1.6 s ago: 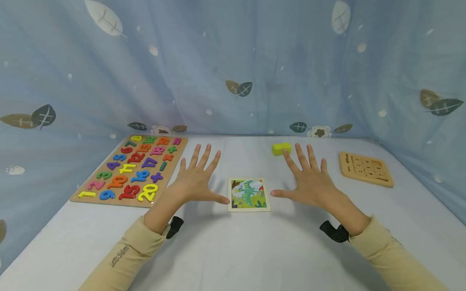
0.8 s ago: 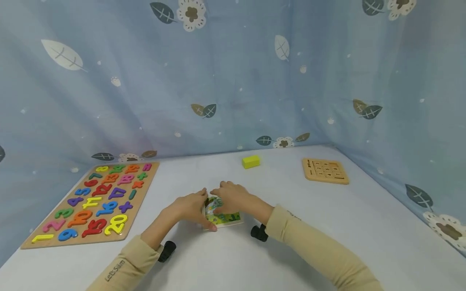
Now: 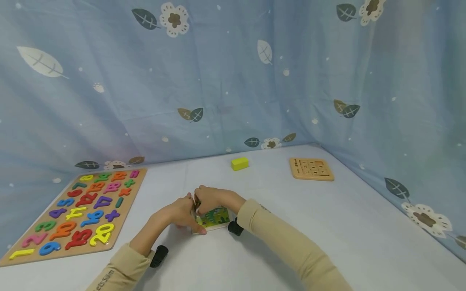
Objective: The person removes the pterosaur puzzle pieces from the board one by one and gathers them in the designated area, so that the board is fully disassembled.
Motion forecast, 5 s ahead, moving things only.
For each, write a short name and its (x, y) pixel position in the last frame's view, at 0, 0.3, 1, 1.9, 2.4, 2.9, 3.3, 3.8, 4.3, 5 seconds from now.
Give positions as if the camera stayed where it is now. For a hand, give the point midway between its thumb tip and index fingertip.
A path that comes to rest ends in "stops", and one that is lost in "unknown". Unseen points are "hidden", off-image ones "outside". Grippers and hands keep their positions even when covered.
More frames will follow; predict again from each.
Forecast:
puzzle corner piece with green and brown foliage: (197, 203) (196, 202) (197, 204) hidden hidden (196, 203) (215, 191) (231, 189) (241, 193) hidden
right hand: (195, 212) (195, 209) (195, 210) (198, 210) (193, 212) (194, 208) (209, 200) (227, 198) (239, 200) (236, 199)

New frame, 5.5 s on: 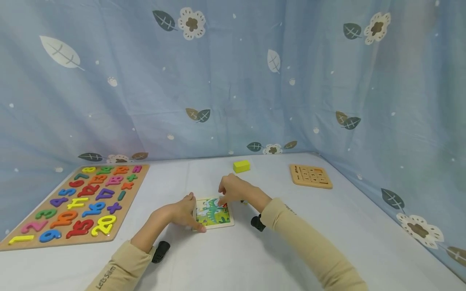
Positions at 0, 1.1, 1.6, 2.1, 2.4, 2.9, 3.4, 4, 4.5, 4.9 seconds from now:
puzzle edge piece with teal pterosaur tip on white: (211, 201) (210, 201) (210, 201) (209, 201) (209, 200) (210, 199) (218, 194) (240, 192) (254, 193) (258, 194)
right hand: (216, 201) (206, 207) (204, 207) (205, 207) (205, 207) (206, 206) (214, 200) (237, 200) (254, 200) (256, 201)

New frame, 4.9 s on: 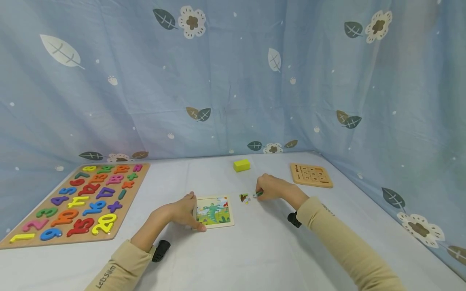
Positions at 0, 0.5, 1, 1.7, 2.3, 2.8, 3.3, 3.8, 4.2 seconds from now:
pale puzzle corner piece with red spot: (222, 200) (222, 200) (222, 200) (222, 200) (221, 200) (221, 199) (221, 199) (222, 197) (238, 189)
right hand: (257, 200) (258, 198) (245, 198) (219, 205) (218, 203) (217, 203) (217, 204) (219, 201) (233, 194)

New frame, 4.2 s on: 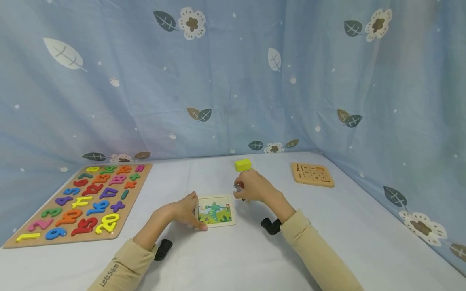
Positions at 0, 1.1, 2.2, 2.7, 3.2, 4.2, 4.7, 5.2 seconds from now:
pale puzzle corner piece with red spot: (239, 188) (274, 188) (275, 193) stops
right hand: (234, 193) (268, 187) (268, 188) (248, 188) (223, 196) (198, 215) stops

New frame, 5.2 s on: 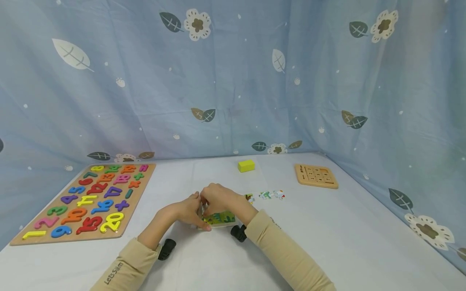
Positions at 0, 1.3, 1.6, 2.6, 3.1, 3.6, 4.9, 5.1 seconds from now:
pale blue and white puzzle edge piece: (204, 208) (207, 202) (209, 201) (232, 201) (245, 206) (251, 210) (255, 213) (255, 213)
right hand: (201, 214) (201, 209) (202, 208) (227, 209) (241, 215) (248, 217) (237, 213) (228, 213)

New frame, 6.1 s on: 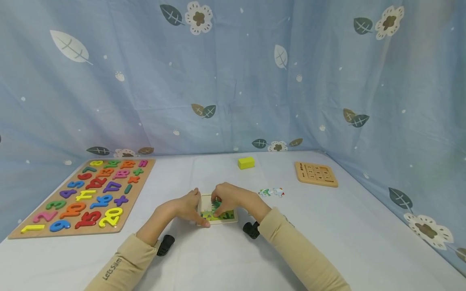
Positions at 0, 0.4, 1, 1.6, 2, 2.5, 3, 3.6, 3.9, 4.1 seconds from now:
puzzle piece with teal pterosaur body: (216, 205) (216, 203) (214, 200) (227, 198) (239, 197) (252, 197) (260, 202) (264, 204) stops
right hand: (211, 213) (210, 210) (209, 208) (223, 206) (235, 205) (249, 207) (259, 209) (263, 212) stops

